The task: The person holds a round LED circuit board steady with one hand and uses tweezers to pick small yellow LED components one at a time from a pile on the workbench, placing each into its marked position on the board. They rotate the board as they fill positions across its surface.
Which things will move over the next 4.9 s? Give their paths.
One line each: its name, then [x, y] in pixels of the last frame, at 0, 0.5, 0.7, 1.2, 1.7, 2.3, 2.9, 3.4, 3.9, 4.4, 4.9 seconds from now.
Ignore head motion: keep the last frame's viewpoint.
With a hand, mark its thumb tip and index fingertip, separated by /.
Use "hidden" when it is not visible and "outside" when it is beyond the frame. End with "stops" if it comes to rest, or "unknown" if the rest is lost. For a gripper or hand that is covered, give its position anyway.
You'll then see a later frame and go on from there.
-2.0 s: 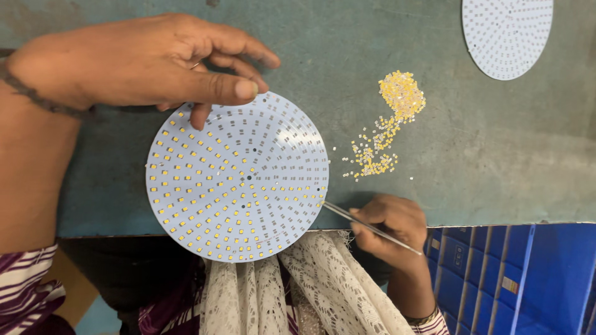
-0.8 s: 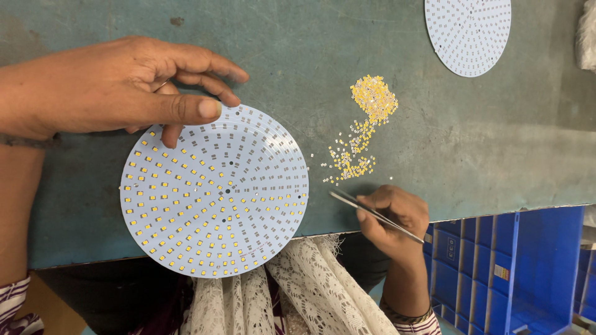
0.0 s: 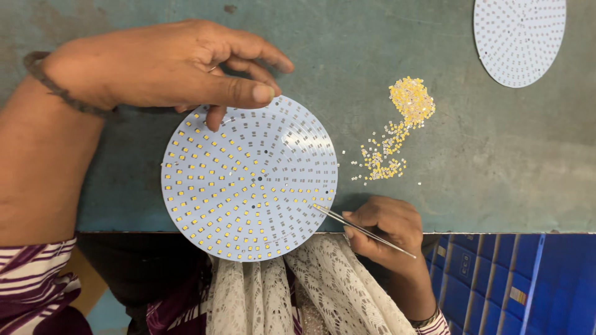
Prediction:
metal tweezers: [365, 232] [363, 235] [399, 219] [394, 220] [390, 224] [340, 232] [427, 203] [383, 230] [373, 229] [365, 238] [345, 247]
small yellow LED chip: hidden hidden [352, 184] [351, 187] [345, 190] [296, 196] hidden hidden hidden hidden hidden
left hand: [267, 100]/[283, 71] [262, 102]/[280, 69] [254, 103]/[273, 71] [257, 104]/[267, 68] [262, 102]/[281, 68] [279, 102]/[293, 68] [254, 102]/[277, 69] [235, 96]/[263, 67] [239, 97]/[266, 65] [256, 93]/[280, 65] [263, 90]/[281, 65]
right hand: [343, 225]/[358, 225] [346, 223]/[360, 222] [377, 205]/[387, 207] [377, 208]/[388, 210] [368, 212]/[380, 216] [320, 220]/[334, 218] [409, 184]/[414, 186] [367, 214]/[380, 220] [359, 215]/[373, 217] [347, 221]/[361, 227] [330, 234]/[344, 237]

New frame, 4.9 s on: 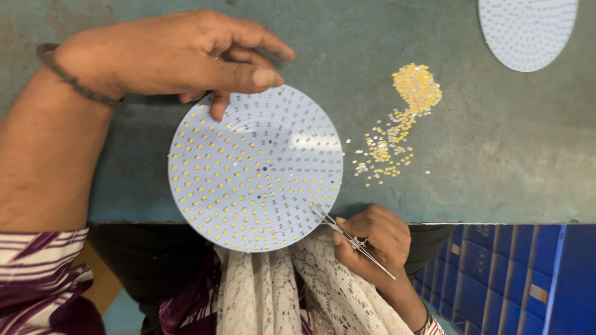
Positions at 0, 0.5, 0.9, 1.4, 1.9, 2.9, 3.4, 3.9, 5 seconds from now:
metal tweezers: [354, 241] [392, 209] [393, 210] [345, 233] [347, 239] [389, 233] [359, 241] [403, 225] [395, 231]
left hand: [266, 83]/[285, 60] [253, 96]/[267, 62] [255, 97]/[266, 60] [275, 86]/[294, 61] [272, 88]/[291, 62] [256, 83]/[279, 56] [263, 81]/[280, 55] [240, 84]/[268, 57] [267, 87]/[283, 58]
right hand: [338, 228]/[353, 230] [379, 193]/[388, 194] [379, 194]/[387, 196] [329, 217]/[343, 218] [335, 221]/[348, 221] [370, 218]/[383, 224] [341, 229]/[358, 232] [389, 211]/[401, 215] [377, 217]/[389, 219]

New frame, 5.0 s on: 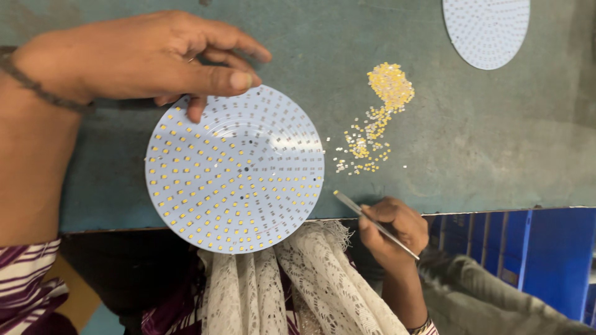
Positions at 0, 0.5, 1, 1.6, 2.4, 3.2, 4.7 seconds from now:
metal tweezers: [377, 225] [368, 228] [369, 225] [379, 225] [378, 228] [341, 230] [387, 221]
small yellow LED chip: hidden hidden [338, 190] [338, 190] [338, 190] [295, 197] hidden
left hand: [246, 88]/[261, 59] [242, 89]/[260, 61] [223, 93]/[251, 63] [220, 91]/[249, 61] [228, 90]/[252, 60] [257, 88]/[272, 59] [215, 81]/[242, 55]
right hand: [360, 213]/[371, 214] [359, 214]/[369, 214] [360, 209]/[373, 213] [362, 213]/[376, 215] [360, 218]/[373, 216] [320, 219]/[334, 218] [373, 211]/[385, 212]

